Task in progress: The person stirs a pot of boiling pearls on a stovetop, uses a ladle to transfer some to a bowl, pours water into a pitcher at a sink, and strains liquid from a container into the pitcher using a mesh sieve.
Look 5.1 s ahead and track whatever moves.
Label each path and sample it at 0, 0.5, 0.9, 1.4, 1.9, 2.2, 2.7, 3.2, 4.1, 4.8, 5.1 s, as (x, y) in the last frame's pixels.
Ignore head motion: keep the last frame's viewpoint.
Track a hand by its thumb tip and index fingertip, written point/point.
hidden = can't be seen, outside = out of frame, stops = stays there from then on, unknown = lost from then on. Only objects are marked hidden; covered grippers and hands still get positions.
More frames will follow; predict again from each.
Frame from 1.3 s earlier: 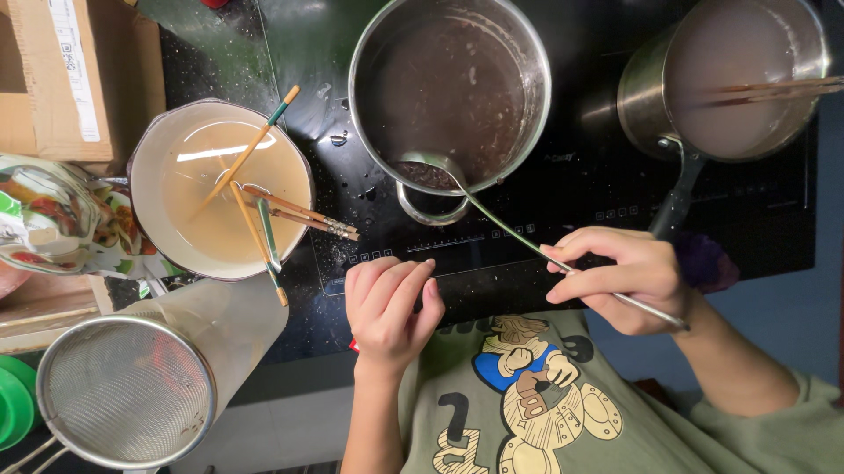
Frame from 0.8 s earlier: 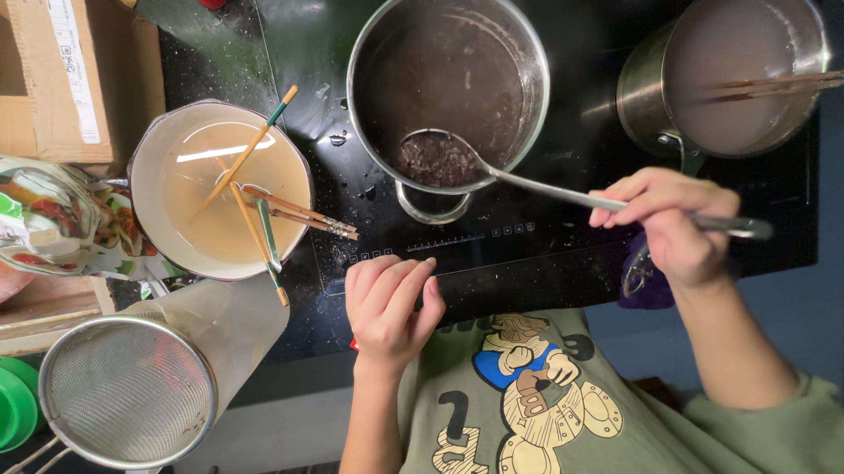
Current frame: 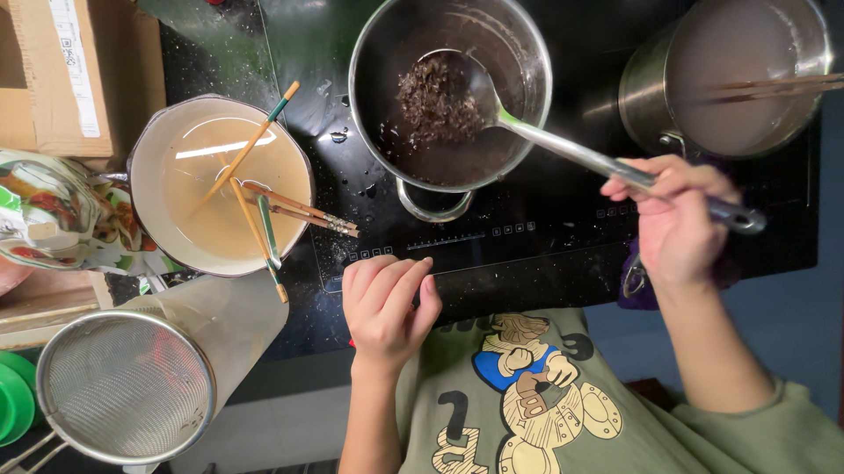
long-handled steel ladle: (561, 146) (538, 170) (544, 157) (552, 160) (503, 131) (469, 143) (489, 193) (555, 188) (547, 161) (551, 156) (527, 142)
right hand: (674, 183)/(659, 193) (593, 225)/(578, 240) (591, 248)/(578, 247) (602, 233)/(590, 246) (537, 206)/(530, 206) (514, 217)/(503, 215) (566, 255)/(544, 253) (649, 256)/(619, 255) (634, 173)/(631, 197) (621, 219)/(613, 234) (564, 206)/(560, 210)

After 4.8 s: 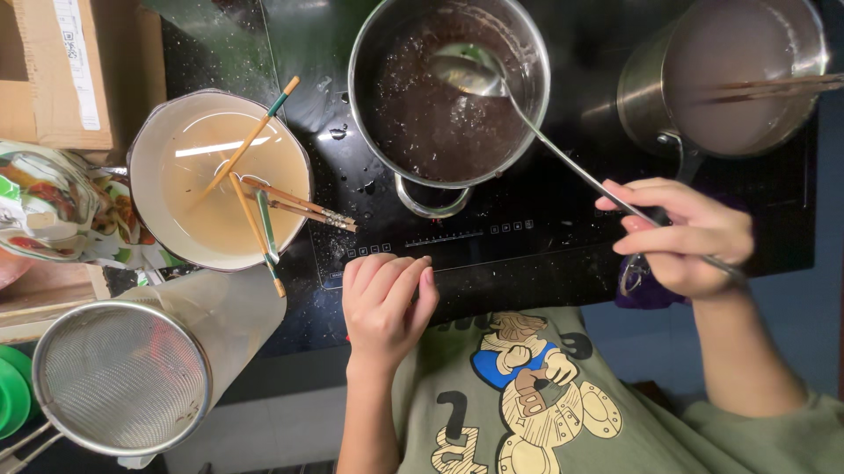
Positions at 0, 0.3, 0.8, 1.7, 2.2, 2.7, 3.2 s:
long-handled steel ladle: (561, 155) (536, 141) (537, 127) (545, 173) (544, 167) (553, 154) (557, 138)
left hand: (427, 266)/(426, 260) (429, 269)/(428, 263) (428, 269)/(426, 264) (431, 275)/(429, 269) (430, 285)/(429, 280) (426, 342)/(360, 308) (419, 346)/(369, 315)
right hand: (629, 221)/(621, 235) (572, 206)/(568, 210) (582, 172)/(574, 188) (627, 204)/(622, 219) (641, 189)/(638, 194) (656, 184)/(654, 190) (659, 173)/(660, 179)

